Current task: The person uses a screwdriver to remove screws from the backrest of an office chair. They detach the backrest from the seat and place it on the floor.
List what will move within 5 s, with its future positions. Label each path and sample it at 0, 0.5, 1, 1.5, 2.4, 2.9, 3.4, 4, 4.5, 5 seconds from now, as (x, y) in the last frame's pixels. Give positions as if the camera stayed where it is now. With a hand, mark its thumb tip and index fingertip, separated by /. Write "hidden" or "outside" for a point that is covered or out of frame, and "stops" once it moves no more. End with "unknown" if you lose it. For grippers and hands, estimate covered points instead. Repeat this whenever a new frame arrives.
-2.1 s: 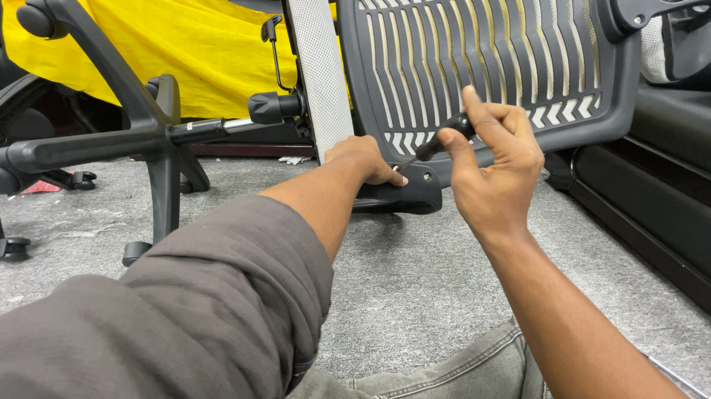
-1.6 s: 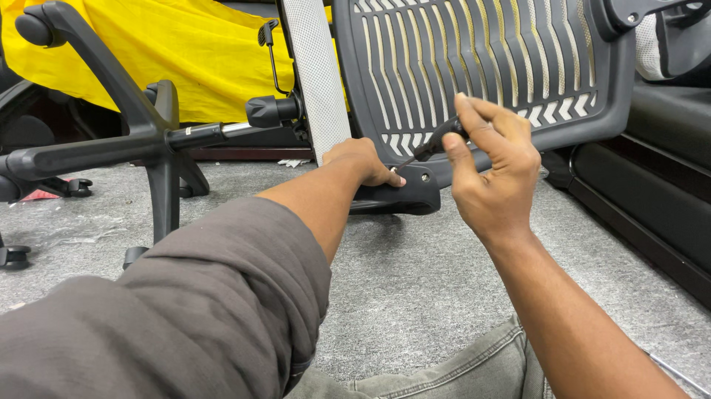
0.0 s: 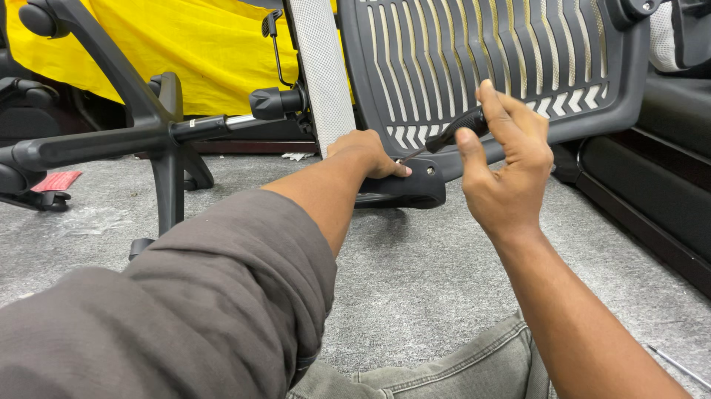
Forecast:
black-handled screwdriver: (442, 140) (444, 137) (445, 142) (445, 137) (441, 141) (442, 138) (442, 133) (440, 134) (451, 149) (456, 167)
left hand: (411, 177)/(373, 157) (412, 178)/(373, 157) (411, 177)/(374, 157) (410, 183)/(373, 157) (398, 150)/(373, 149) (381, 146)/(368, 139) (381, 147)/(366, 139) (375, 146)/(366, 139) (375, 145)/(365, 140) (393, 156)/(371, 144)
right hand: (461, 131)/(480, 81) (467, 123)/(481, 71) (475, 139)/(488, 90) (470, 128)/(480, 75) (445, 126)/(462, 83) (448, 125)/(459, 91) (459, 125)/(477, 79) (457, 118)/(474, 73) (456, 129)/(496, 69) (482, 184)/(481, 156)

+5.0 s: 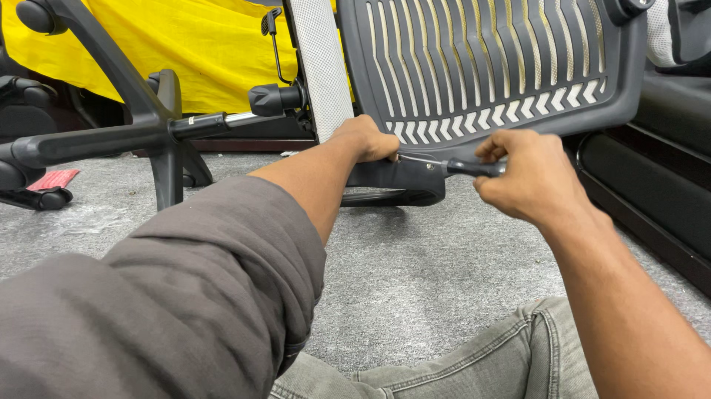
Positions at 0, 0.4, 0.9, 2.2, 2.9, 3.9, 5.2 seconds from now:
black-handled screwdriver: (458, 167) (455, 206) (458, 188) (458, 195) (454, 185) (419, 154) (420, 152)
left hand: (394, 156)/(372, 144) (393, 163)/(370, 145) (397, 164)/(370, 146) (401, 159)/(371, 141) (400, 161)/(371, 143) (396, 173)/(370, 151) (396, 173)/(374, 151)
right hand: (484, 184)/(483, 156) (470, 222)/(463, 211) (464, 194)/(468, 194) (464, 196)/(458, 201) (458, 187)/(454, 190) (401, 166)/(409, 160) (402, 158)/(405, 166)

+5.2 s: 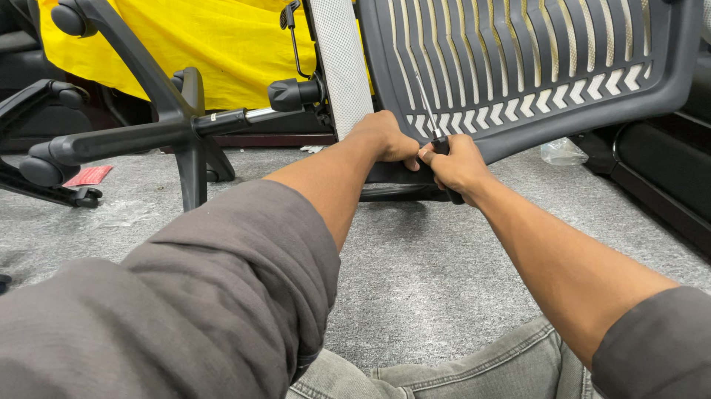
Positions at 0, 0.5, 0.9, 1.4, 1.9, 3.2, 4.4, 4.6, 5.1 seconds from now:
black-handled screwdriver: (441, 145) (441, 141) (439, 145) (440, 150) (469, 165) (689, 255) (682, 352) (675, 330) (630, 248)
small metal screw: hidden hidden hidden (419, 158) (432, 149) (626, 241) hidden hidden hidden
left hand: (415, 168)/(391, 145) (415, 168)/(389, 144) (414, 168)/(390, 142) (413, 168)/(386, 144) (409, 166)/(386, 144) (386, 172)/(372, 147) (388, 173)/(371, 149) (392, 172)/(371, 145) (406, 173)/(369, 144)
right hand: (421, 152)/(424, 161) (422, 149)/(425, 161) (421, 153)/(431, 164) (421, 158)/(426, 166) (436, 156)/(438, 159) (632, 255)/(633, 253) (656, 360)/(659, 360) (660, 338)/(654, 339) (624, 267)/(612, 253)

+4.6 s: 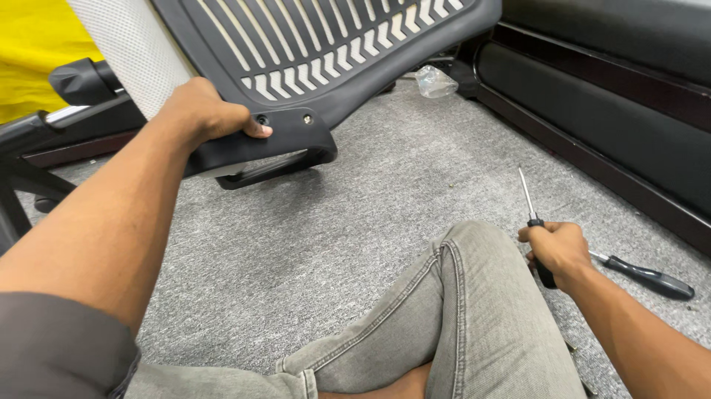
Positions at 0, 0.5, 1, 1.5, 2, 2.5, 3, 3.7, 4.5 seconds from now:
black-handled screwdriver: (537, 227) (494, 166) (409, 127) (361, 127) (352, 135) (343, 125) (313, 118) (307, 118) (325, 95)
left hand: (260, 138)/(234, 111) (277, 135)/(233, 110) (282, 133)/(234, 110) (280, 135)/(233, 114) stops
right hand: (527, 237)/(524, 239) (491, 184)/(483, 174) (409, 140)/(408, 132) (374, 135)/(365, 128) (361, 148)/(361, 129) (358, 128)/(360, 131) (335, 118)/(345, 113) (326, 131)/(327, 106) (314, 96)/(330, 71)

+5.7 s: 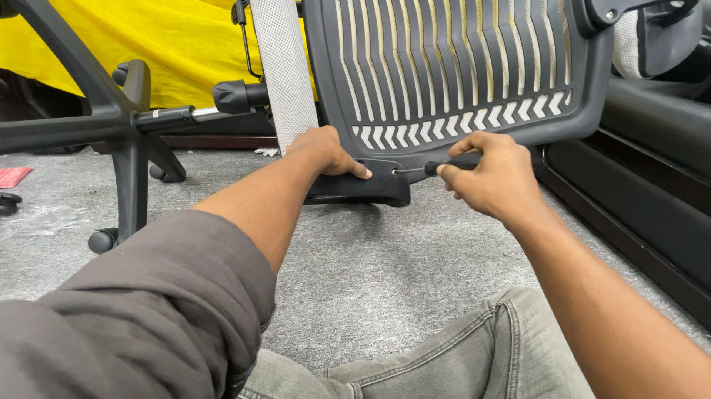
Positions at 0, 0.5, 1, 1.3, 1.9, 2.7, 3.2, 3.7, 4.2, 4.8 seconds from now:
black-handled screwdriver: (437, 167) (430, 165) (425, 164) (426, 163) (429, 170) (425, 154) stops
right hand: (444, 172)/(453, 159) (431, 168)/(450, 151) (425, 163)/(444, 149) (420, 165)/(438, 148) (435, 187)/(432, 164) (423, 146)/(452, 116) (441, 159)/(444, 115) (432, 159)/(455, 121) (433, 160)/(455, 123) (435, 163)/(448, 121)

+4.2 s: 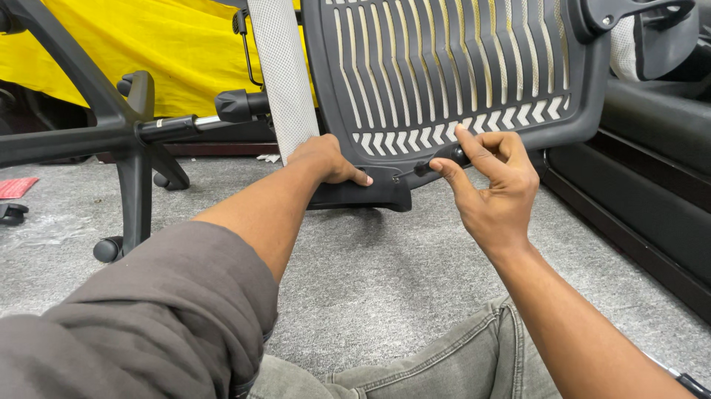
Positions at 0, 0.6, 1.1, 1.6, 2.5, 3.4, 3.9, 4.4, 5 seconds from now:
black-handled screwdriver: (429, 165) (430, 161) (432, 162) (426, 171) (442, 159) (426, 171) stops
right hand: (433, 165)/(454, 129) (435, 168)/(448, 126) (454, 156)/(449, 121) (427, 176)/(442, 141) (467, 158)/(478, 109) (438, 171)/(446, 134) (428, 170)/(456, 129) (433, 173)/(456, 135) (438, 178)/(450, 144)

